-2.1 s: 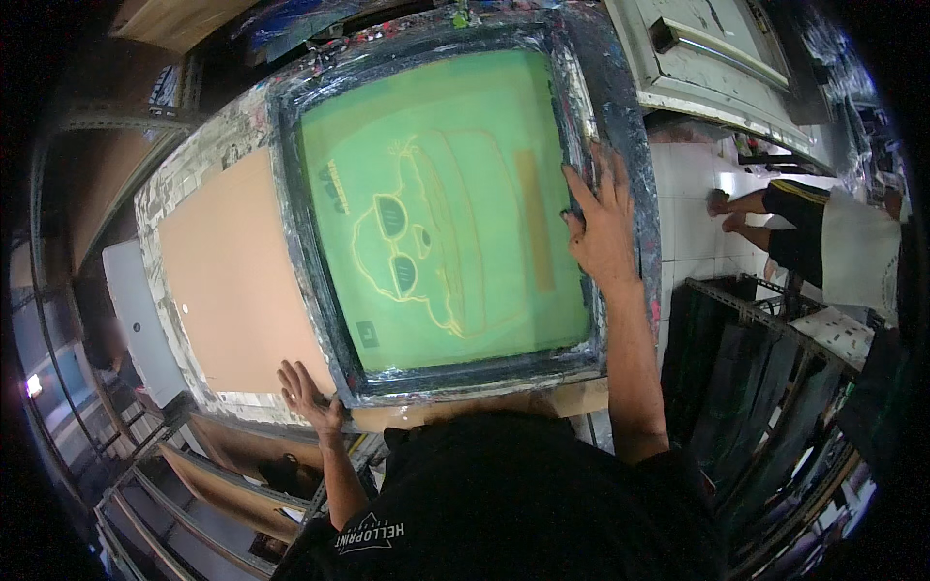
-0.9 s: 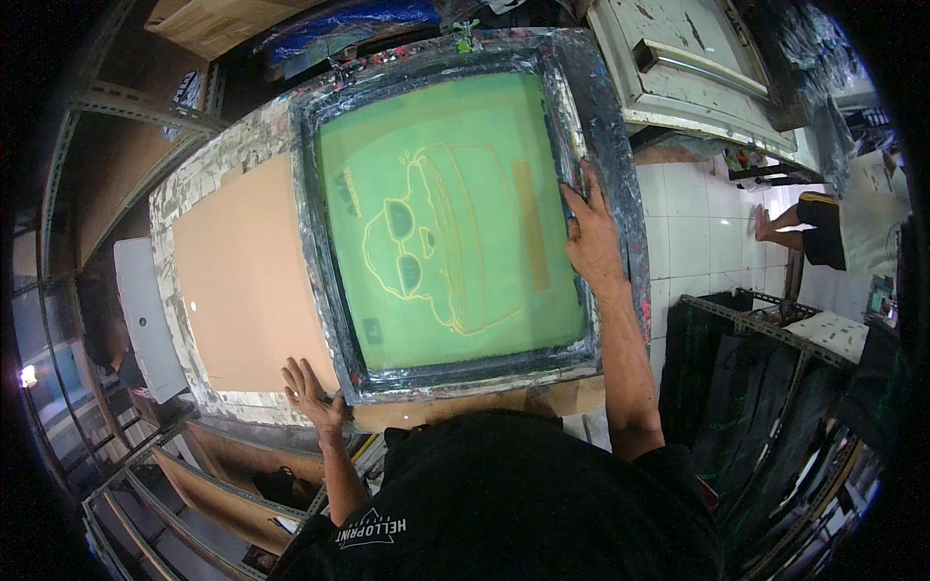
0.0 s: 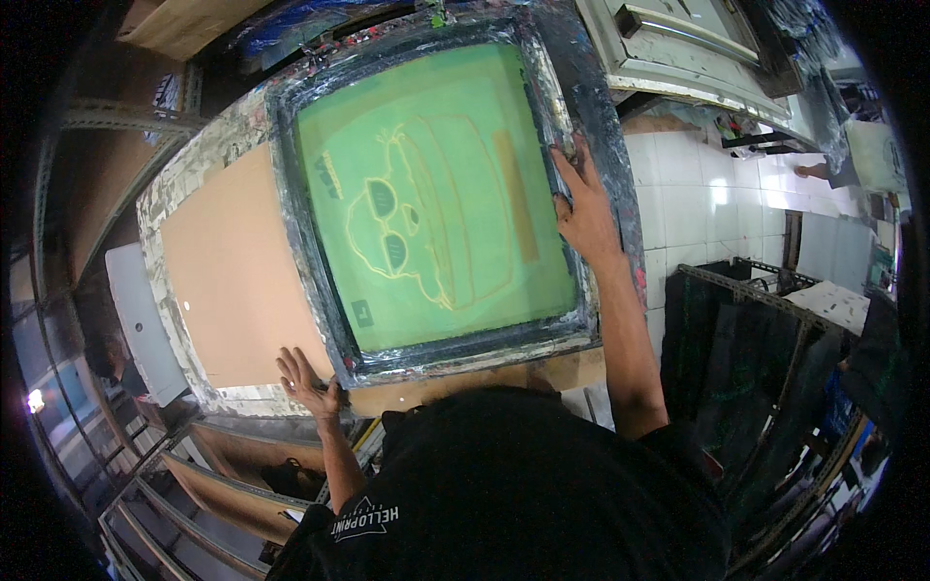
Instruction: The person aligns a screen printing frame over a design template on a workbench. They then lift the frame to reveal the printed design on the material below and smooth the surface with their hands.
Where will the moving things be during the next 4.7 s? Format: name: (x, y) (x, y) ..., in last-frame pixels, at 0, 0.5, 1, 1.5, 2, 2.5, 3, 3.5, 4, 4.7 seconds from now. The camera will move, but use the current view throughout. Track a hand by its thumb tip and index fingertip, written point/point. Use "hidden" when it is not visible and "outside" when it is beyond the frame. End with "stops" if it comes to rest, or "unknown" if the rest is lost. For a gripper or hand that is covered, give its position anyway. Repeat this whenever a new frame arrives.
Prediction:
screen printing frame with green mesh: (429, 199) (431, 199) (445, 196) (536, 232) (446, 204) (430, 198) stops
right hand: (569, 197)/(555, 152) (568, 200)/(558, 152) (564, 293)/(590, 266) (583, 300)/(598, 280) (572, 289)/(594, 267) (578, 281)/(601, 253) (584, 278)/(603, 253) stops

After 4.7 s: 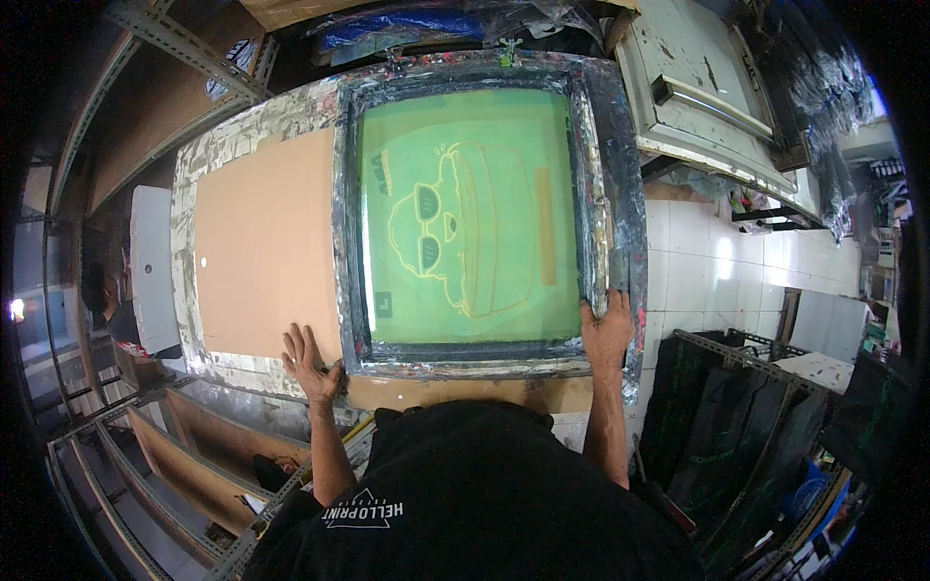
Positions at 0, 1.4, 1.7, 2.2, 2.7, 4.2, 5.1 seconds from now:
left hand: (348, 357)/(306, 325) (332, 353)/(286, 328) (333, 356)/(287, 329) unknown

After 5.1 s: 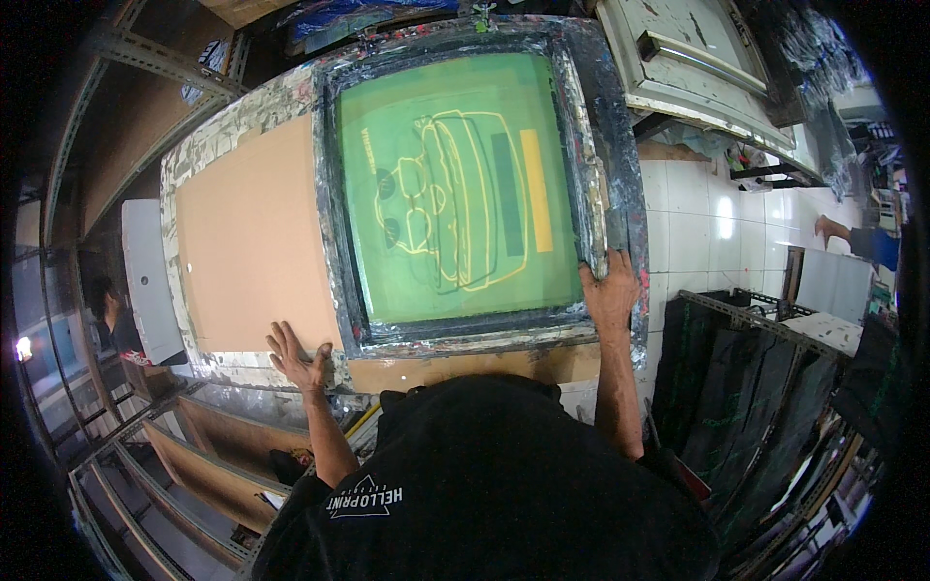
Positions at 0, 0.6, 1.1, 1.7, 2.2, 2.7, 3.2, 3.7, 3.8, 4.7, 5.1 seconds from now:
right hand: (588, 266)/(609, 251) (586, 268)/(608, 251) (586, 268)/(606, 253) (586, 268)/(606, 252) (586, 268)/(607, 251) (586, 267)/(605, 253) (585, 267)/(603, 255) (586, 262)/(604, 253) (585, 261)/(604, 252) (586, 266)/(606, 247) (581, 241)/(597, 193)

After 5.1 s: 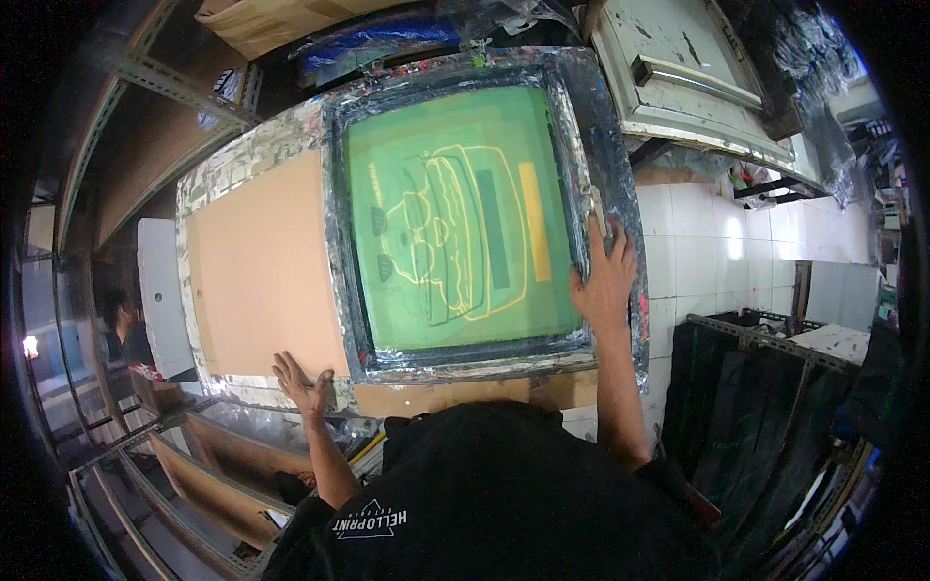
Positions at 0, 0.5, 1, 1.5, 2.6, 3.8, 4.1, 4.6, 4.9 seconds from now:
screen printing frame with green mesh: (462, 218) (460, 221) (458, 218) (456, 220) (460, 223) (436, 227) (423, 202) (438, 230) (463, 222)
right hand: (580, 270)/(595, 222) (570, 225)/(551, 198) (571, 228)/(552, 197) (571, 231)/(552, 198) (557, 365)/(572, 325) (602, 368)/(620, 335) (632, 350)/(658, 306) (603, 373)/(614, 340) (574, 362)/(578, 334)

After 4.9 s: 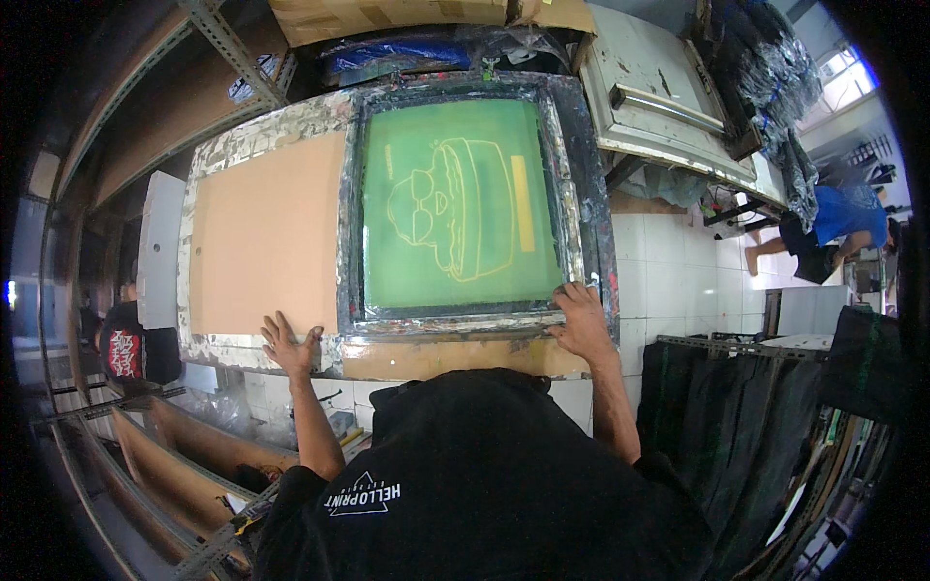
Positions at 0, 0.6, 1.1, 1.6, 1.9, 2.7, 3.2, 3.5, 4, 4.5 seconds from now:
right hand: (551, 330)/(555, 303) (546, 333)/(546, 303) (541, 335)/(545, 266) (545, 324)/(542, 270) (548, 329)/(543, 268) (540, 321)/(543, 268) (546, 222)/(534, 166) (546, 224)/(533, 168) (546, 222)/(534, 169) (542, 269)/(560, 229)

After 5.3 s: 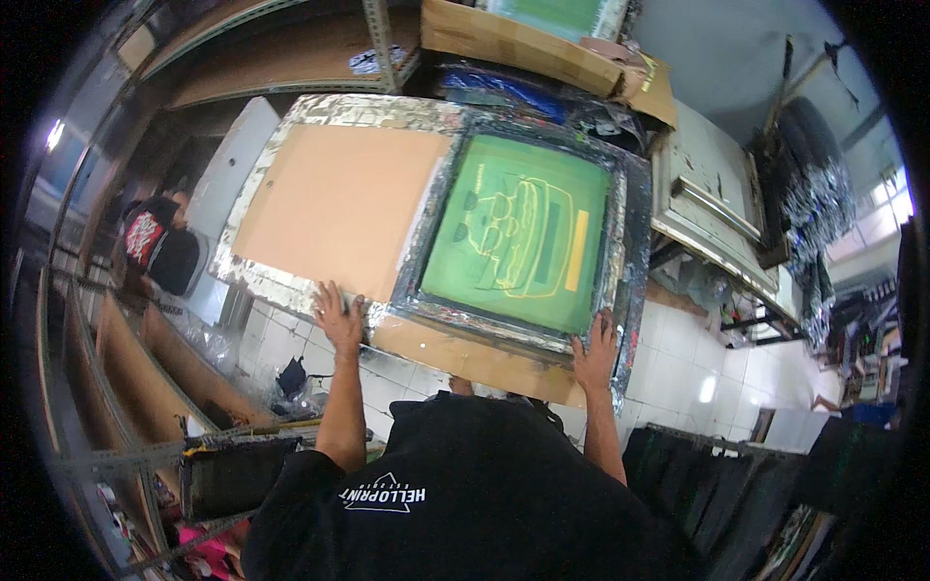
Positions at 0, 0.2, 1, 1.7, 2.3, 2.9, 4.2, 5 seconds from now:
left hand: (361, 298)/(329, 282) (375, 310)/(344, 292) (405, 324)/(369, 296) (406, 316)/(376, 292) (403, 316)/(374, 295) (410, 315)/(373, 293) (377, 305)/(354, 277) (366, 309)/(341, 279)
right hand: (574, 340)/(600, 313) (575, 341)/(602, 312) (563, 362)/(601, 312) (562, 358)/(601, 312) (564, 359)/(601, 312) (566, 359)/(602, 311) (562, 363)/(579, 338) (564, 359)/(575, 307)

